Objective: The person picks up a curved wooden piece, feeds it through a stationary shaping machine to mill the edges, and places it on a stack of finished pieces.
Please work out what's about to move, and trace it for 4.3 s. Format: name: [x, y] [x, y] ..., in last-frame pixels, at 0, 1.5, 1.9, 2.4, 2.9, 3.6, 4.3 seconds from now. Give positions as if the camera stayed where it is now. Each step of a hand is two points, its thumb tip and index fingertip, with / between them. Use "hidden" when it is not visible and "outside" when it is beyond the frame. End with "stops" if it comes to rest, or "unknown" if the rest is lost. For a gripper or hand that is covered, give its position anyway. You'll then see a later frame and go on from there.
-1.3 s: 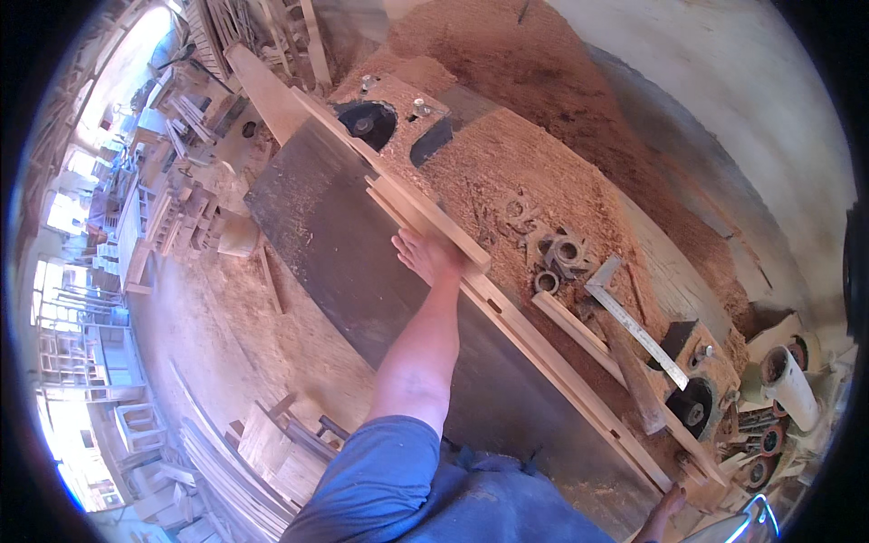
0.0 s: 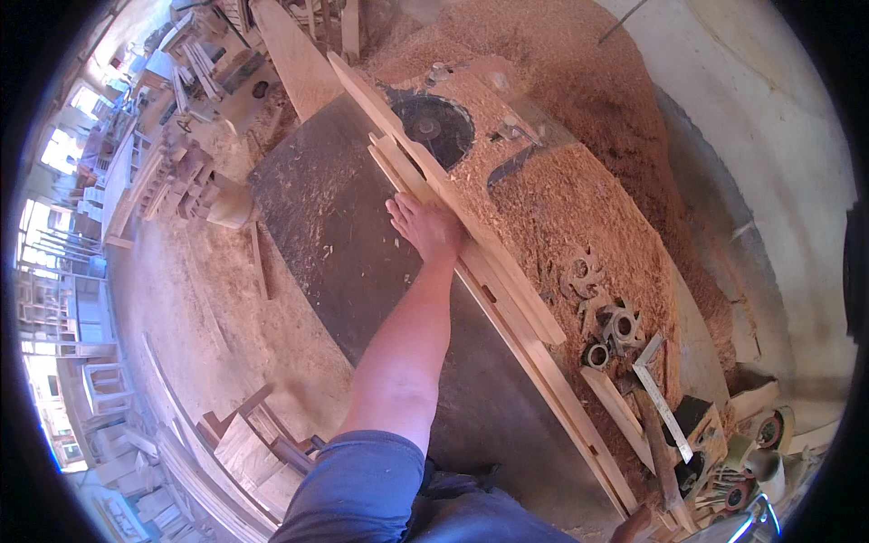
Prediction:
long grooved wooden rail with mortises: [523, 339] [507, 314] [485, 289] [456, 252] [444, 233] [444, 234] [413, 201]
left hand: [431, 205]/[401, 193] [467, 248]/[431, 231] [441, 212]/[409, 202] [415, 177]/[387, 164] [403, 172]/[379, 157] [434, 210]/[409, 199] [403, 170]/[379, 157]
right hand: [639, 504]/[652, 502] [624, 485]/[638, 480] [618, 471]/[629, 467] [604, 453]/[618, 451] [587, 451]/[612, 436] [564, 434]/[577, 413] [544, 395]/[546, 385]

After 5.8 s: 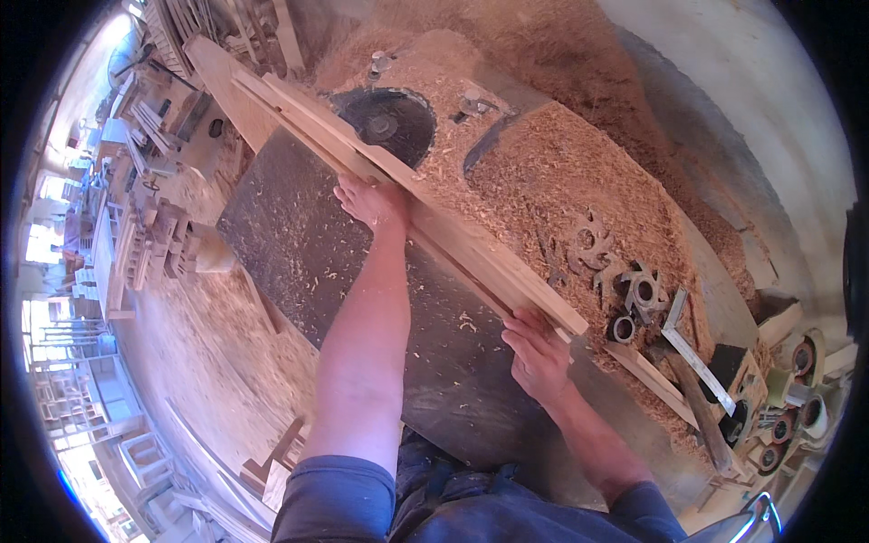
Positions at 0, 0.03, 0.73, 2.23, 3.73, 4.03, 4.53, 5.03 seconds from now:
long grooved wooden rail with mortises: [364, 182] [363, 181] [320, 146] [305, 125] [228, 104] [218, 113] [271, 165] [207, 139]
left hand: [373, 181]/[346, 175] [370, 179]/[343, 173] [336, 149]/[307, 148] [327, 143]/[304, 135] [259, 243]/[245, 225] [266, 276]/[261, 262] [309, 237]/[317, 236] [220, 185]/[224, 184]
right hand: [520, 342]/[511, 337] [517, 339]/[508, 334] [469, 292]/[455, 287] [403, 254]/[394, 238] [296, 176]/[286, 146] [313, 230]/[301, 193] [411, 375]/[426, 343] [304, 279]/[323, 244]

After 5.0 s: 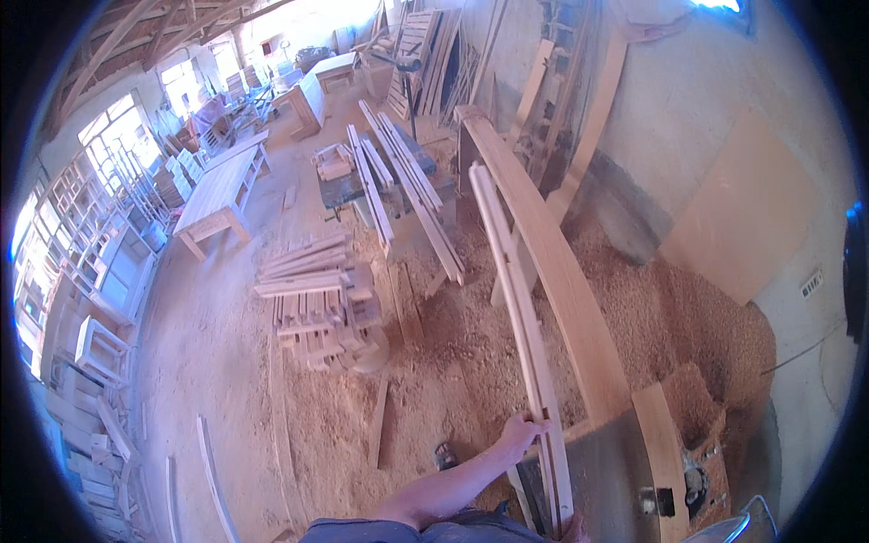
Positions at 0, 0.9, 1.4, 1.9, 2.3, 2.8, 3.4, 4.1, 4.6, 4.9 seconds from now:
long grooved wooden rail with mortises: [525, 326] [413, 171] [390, 148] hidden hidden hidden hidden hidden hidden hidden
left hand: [550, 422]/[548, 420] [372, 342]/[369, 346] [378, 395]/[370, 400] [370, 432]/[358, 439] [397, 530]/[397, 537] [472, 542]/[476, 542] unknown
right hand: [554, 525]/[580, 508] [457, 248]/[468, 236] [415, 223]/[415, 201] [391, 375]/[367, 378] [371, 455]/[356, 469] outside outside outside outside outside

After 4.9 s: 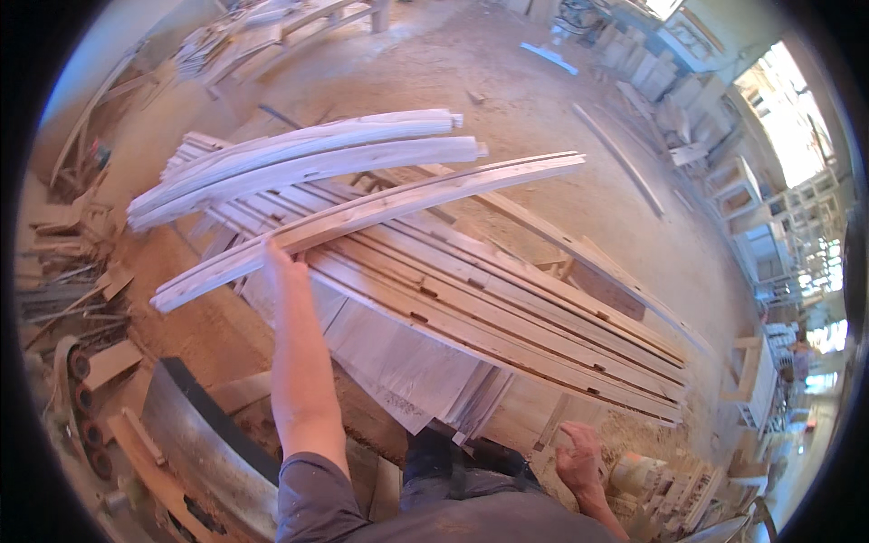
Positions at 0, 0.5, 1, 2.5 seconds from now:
long grooved wooden rail with mortises: [373, 209] [367, 294] [431, 482] outside
left hand: [265, 235]/[275, 237] [245, 362]/[251, 348] outside outside
right hand: [563, 449]/[565, 428] [459, 341]/[457, 325] [516, 360]/[498, 349] [213, 474]/[221, 473]

